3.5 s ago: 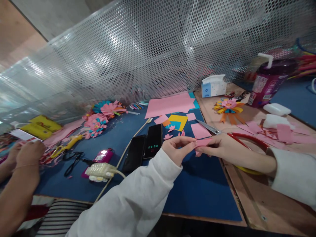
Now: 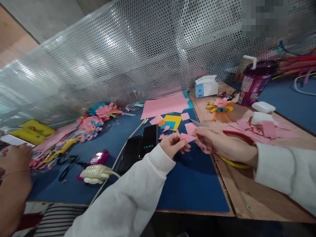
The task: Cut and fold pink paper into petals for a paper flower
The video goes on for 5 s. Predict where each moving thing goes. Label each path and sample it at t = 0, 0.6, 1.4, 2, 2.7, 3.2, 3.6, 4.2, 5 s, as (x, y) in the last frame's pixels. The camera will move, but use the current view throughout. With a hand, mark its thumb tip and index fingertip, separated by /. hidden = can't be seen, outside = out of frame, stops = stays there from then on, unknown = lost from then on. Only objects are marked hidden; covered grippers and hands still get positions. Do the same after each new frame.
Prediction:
left hand: (191, 140)/(188, 142) (191, 140)/(190, 139) (191, 142)/(187, 140) (187, 141)/(183, 128) (188, 139)/(187, 141) (190, 140)/(187, 134) stops
right hand: (193, 134)/(196, 139) (192, 138)/(193, 139) (191, 142)/(190, 136) (192, 141)/(188, 141) (193, 137)/(192, 137) (193, 138)/(194, 129) (192, 137)/(190, 138) (192, 136)/(192, 138) (193, 136)/(194, 138)

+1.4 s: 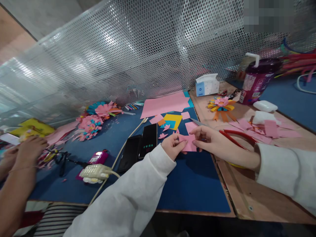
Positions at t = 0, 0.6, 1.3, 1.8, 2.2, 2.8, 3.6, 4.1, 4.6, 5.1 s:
small pink paper square: (188, 143) (186, 138) (191, 136) (191, 135) (189, 136) (189, 138) (189, 138) (190, 138) (187, 138) (187, 137)
left hand: (191, 142)/(188, 140) (188, 140)/(184, 128) (188, 139)/(187, 141) (191, 140)/(188, 133) (190, 139)/(188, 135) (190, 138)/(188, 134) (190, 137)/(189, 135) (190, 138)/(187, 138) (188, 137)/(185, 136) (191, 139)/(187, 140)
right hand: (192, 142)/(191, 135) (192, 141)/(188, 141) (194, 137)/(192, 137) (194, 137)/(195, 128) (193, 137)/(191, 138) (193, 136)/(193, 138) (194, 136)/(194, 138) (191, 140)/(193, 142) (190, 140)/(191, 145) (191, 140)/(198, 147)

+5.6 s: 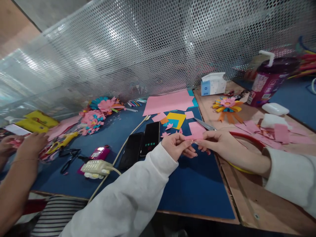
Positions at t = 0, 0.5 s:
left hand: (196, 140)/(188, 144) (195, 140)/(189, 137)
right hand: (194, 142)/(201, 149) (198, 137)/(199, 143)

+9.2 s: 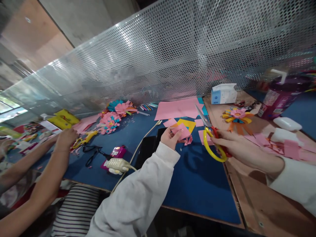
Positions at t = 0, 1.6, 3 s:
small pink paper square: (182, 132) (178, 130) (186, 142)
large scissors with red and yellow handles: (210, 132) (213, 144) hidden
left hand: (185, 129)/(179, 128) (182, 130)/(177, 129) (188, 137)/(185, 135)
right hand: (207, 140)/(207, 139) (206, 154)/(206, 158) unknown

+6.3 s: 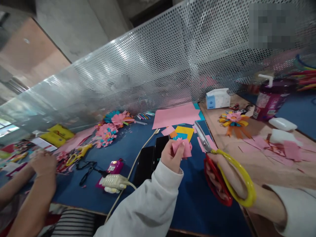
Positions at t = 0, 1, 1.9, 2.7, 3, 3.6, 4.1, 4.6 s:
small pink paper square: (182, 148) (193, 149) (200, 156) (202, 154) (204, 155) (204, 155) (207, 158) (208, 159)
large scissors with red and yellow handles: (210, 152) (212, 145) stops
left hand: (185, 142)/(182, 146) (195, 148)/(196, 143) (199, 155)/(199, 152) (205, 158)/(201, 152) (203, 157)/(201, 152) (203, 155)/(201, 153) (205, 159)/(201, 155) (205, 159)/(202, 152)
right hand: (212, 152)/(211, 176) (209, 145)/(211, 145) (207, 166)/(197, 155) (207, 155)/(204, 147) (207, 155)/(204, 152) (203, 160)/(202, 155) (202, 163)/(210, 173) (200, 165)/(205, 174)

